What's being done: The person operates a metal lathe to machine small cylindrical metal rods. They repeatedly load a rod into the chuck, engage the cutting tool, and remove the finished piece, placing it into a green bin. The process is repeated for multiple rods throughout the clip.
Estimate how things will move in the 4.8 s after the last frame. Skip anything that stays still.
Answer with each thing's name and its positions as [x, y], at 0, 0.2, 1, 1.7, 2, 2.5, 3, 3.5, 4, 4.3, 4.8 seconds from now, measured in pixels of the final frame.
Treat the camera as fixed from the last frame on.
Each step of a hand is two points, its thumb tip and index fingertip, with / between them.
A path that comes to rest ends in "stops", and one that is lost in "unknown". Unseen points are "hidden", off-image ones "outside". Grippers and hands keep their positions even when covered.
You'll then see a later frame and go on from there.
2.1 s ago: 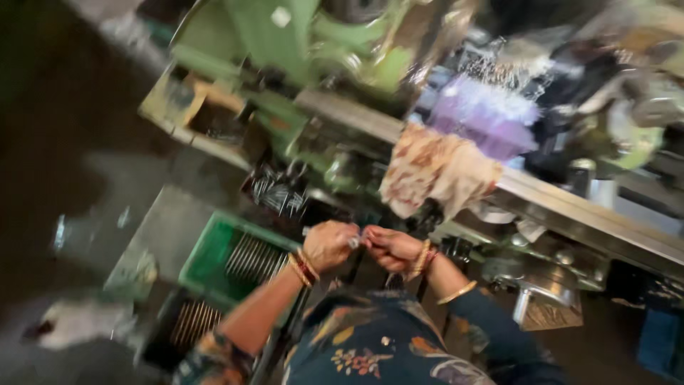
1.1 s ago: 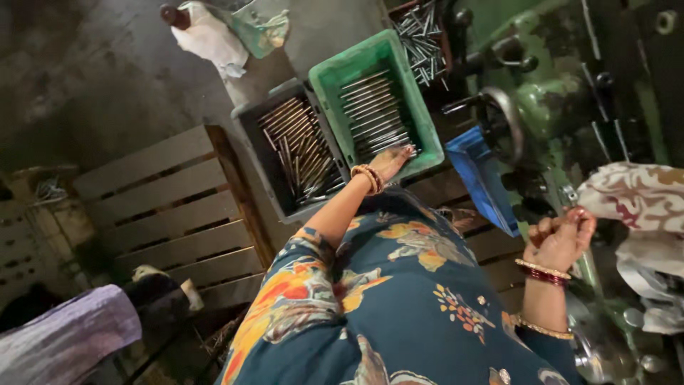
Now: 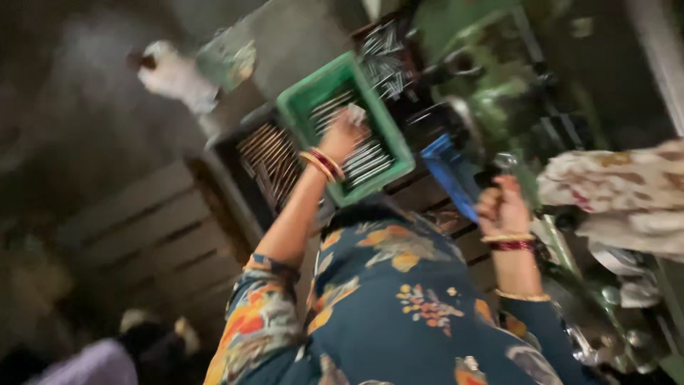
steel rod: [352, 118] [473, 166] hidden hidden hidden hidden [433, 136] [477, 180] outside outside outside
small metal drive clamp: [506, 163] [484, 152] [479, 144] [475, 137] [461, 135] [443, 134] [425, 132] [467, 176] outside outside outside
left hand: [361, 124]/[368, 115] [463, 164]/[473, 143] [525, 193]/[540, 178] [507, 149]/[497, 137] [490, 138]/[476, 131] [472, 131]/[456, 127] [455, 139]/[440, 134] [490, 191]/[469, 180] outside outside outside
right hand: [509, 176]/[500, 183] [490, 169]/[477, 176] [519, 173]/[500, 182] [547, 210]/[535, 209] [541, 224]/[532, 223] [518, 220]/[509, 219] [517, 221]/[506, 223] [509, 230]/[506, 228] outside outside outside

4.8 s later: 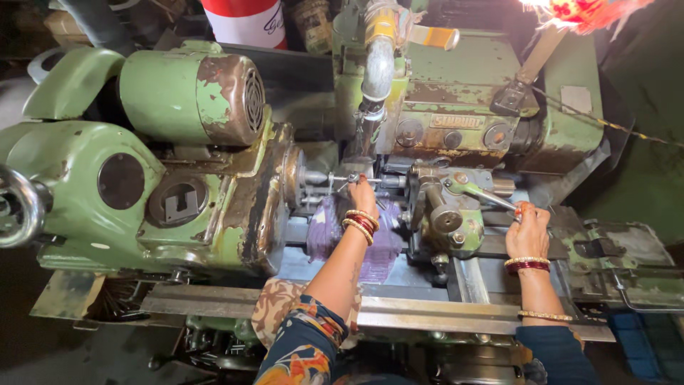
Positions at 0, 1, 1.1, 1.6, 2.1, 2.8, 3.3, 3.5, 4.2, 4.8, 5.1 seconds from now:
steel rod: [369, 196] [366, 195] [366, 195] [367, 194] [366, 196] [360, 184] [356, 192] [357, 191] [358, 186] stops
steel rod: [363, 180] [363, 180] [363, 180] [363, 180] [363, 180] [362, 194] [362, 204] [362, 204] [363, 197] stops
small metal drive clamp: [354, 179] [348, 178] [347, 178] [347, 178] [346, 178] [337, 172] [336, 182] [337, 182] [334, 178] stops
left hand: [362, 172]/[363, 175] [357, 173]/[360, 175] [357, 173]/[360, 175] [355, 174]/[357, 176] [355, 173]/[356, 175] [344, 167]/[352, 172] [342, 174]/[348, 176] [344, 172]/[349, 175] [340, 166]/[348, 171] stops
right hand: [519, 223]/[519, 204] [521, 225]/[519, 204] [521, 224]/[519, 204] [521, 224]/[519, 204] [521, 223]/[518, 205] [509, 223]/[510, 217] [522, 215]/[523, 206] [523, 215]/[524, 205] [525, 214]/[525, 205] [524, 211]/[524, 202] [525, 208]/[524, 200]

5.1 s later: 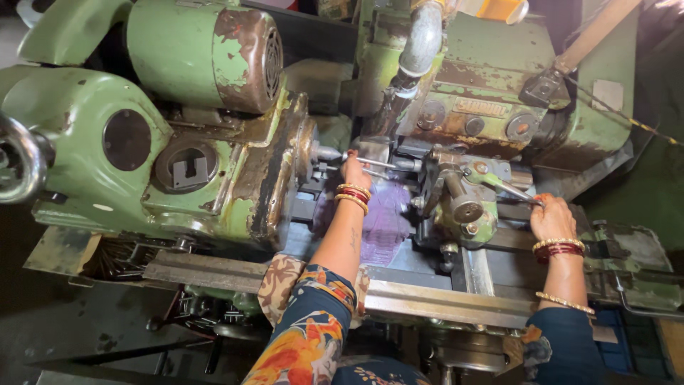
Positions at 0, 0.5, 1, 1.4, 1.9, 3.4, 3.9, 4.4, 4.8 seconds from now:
steel rod: [372, 173] [371, 171] [355, 188] [335, 209] [236, 344] outside outside stops
small metal drive clamp: hidden hidden hidden hidden [226, 347] [294, 341] [305, 326] [295, 336] [301, 336]
left hand: [351, 143]/[357, 148] [351, 143]/[353, 146] [396, 188]/[385, 174] [348, 219]/[331, 195] [236, 342]/[224, 339] outside outside outside outside
right hand: [538, 204]/[537, 196] [540, 214]/[538, 193] [574, 328]/[574, 321] [506, 342]/[508, 336] [316, 343]/[315, 347] [307, 337]/[310, 338] [316, 325]/[322, 325] [308, 337]/[314, 340] [313, 336]/[318, 342]

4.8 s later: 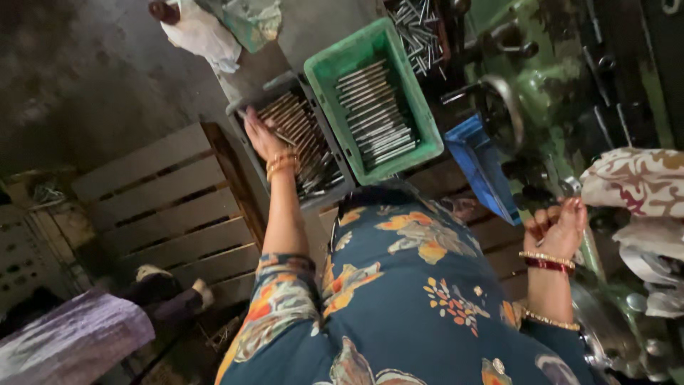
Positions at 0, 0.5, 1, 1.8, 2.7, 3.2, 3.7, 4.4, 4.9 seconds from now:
steel rod: [267, 128] [380, 73] [507, 168] [551, 178] [538, 193] [533, 200] outside outside outside
small metal drive clamp: [572, 184] [554, 170] [524, 154] [537, 164] [526, 184] [522, 193] outside outside outside
left hand: [261, 110]/[262, 104] [365, 45]/[369, 37] [523, 168]/[542, 143] [570, 194]/[567, 177] [511, 150]/[493, 141] [546, 214]/[523, 194] outside outside outside
right hand: [574, 196]/[563, 202] [563, 184]/[550, 188] [530, 169]/[514, 178] [528, 164]/[514, 185] [556, 214]/[543, 213] [610, 252]/[596, 249] outside outside outside

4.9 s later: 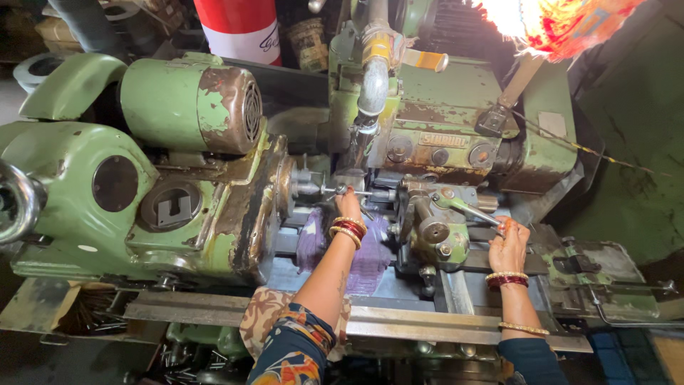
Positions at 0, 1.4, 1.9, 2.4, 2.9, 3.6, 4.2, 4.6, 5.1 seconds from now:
steel rod: [358, 192] [358, 192] [358, 192] [358, 192] [354, 200] [349, 210] [353, 206] [299, 230] [187, 280]
steel rod: [361, 210] [359, 208] [358, 209] [363, 209] [352, 196] [348, 198] [354, 193] [348, 193] [348, 193]
small metal drive clamp: [324, 190] [324, 190] [324, 190] [324, 190] hidden hidden hidden hidden [169, 290]
small metal drive clamp: [342, 190] [345, 188] [344, 188] [344, 189] [327, 186] [325, 191] stops
left hand: [349, 182]/[351, 188] [353, 184]/[353, 188] [353, 184]/[355, 187] [352, 184]/[355, 188] [334, 176]/[340, 182] [330, 177]/[337, 183] [330, 177]/[338, 183] [378, 221]/[362, 207] [194, 295]/[176, 285]
right hand: [504, 237]/[499, 218] [507, 233]/[500, 221] [507, 232]/[499, 221] [506, 239]/[502, 223] [493, 243]/[496, 236] [507, 224]/[504, 218] [521, 239]/[512, 222] [582, 345]/[587, 334] [443, 377]/[443, 369]

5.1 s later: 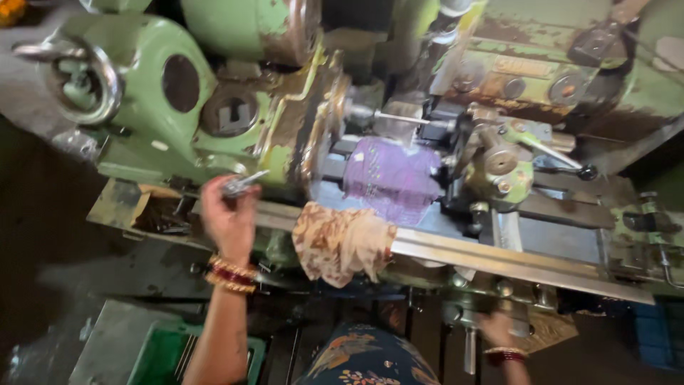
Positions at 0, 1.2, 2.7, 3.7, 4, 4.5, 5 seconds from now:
steel rod: [247, 181] [246, 324] hidden hidden hidden hidden hidden
steel rod: hidden hidden [170, 370] [290, 333] [288, 333] hidden hidden
small metal drive clamp: [231, 188] [250, 311] [319, 277] [290, 297] [290, 295] hidden hidden
feed handwheel with chrome handle: [478, 315] hidden hidden [455, 327] [455, 327] [455, 327] hidden
left hand: [252, 195]/[237, 185] [254, 316]/[240, 307] outside/[163, 381] [292, 309]/[288, 287] [286, 305]/[286, 291] [292, 313]/[285, 297] [317, 355]/[304, 357]
right hand: [475, 306]/[475, 299] [269, 303]/[270, 308] [330, 276]/[335, 279] [310, 294]/[308, 303] [312, 288]/[311, 292] [320, 287]/[317, 292] [350, 357]/[357, 367]

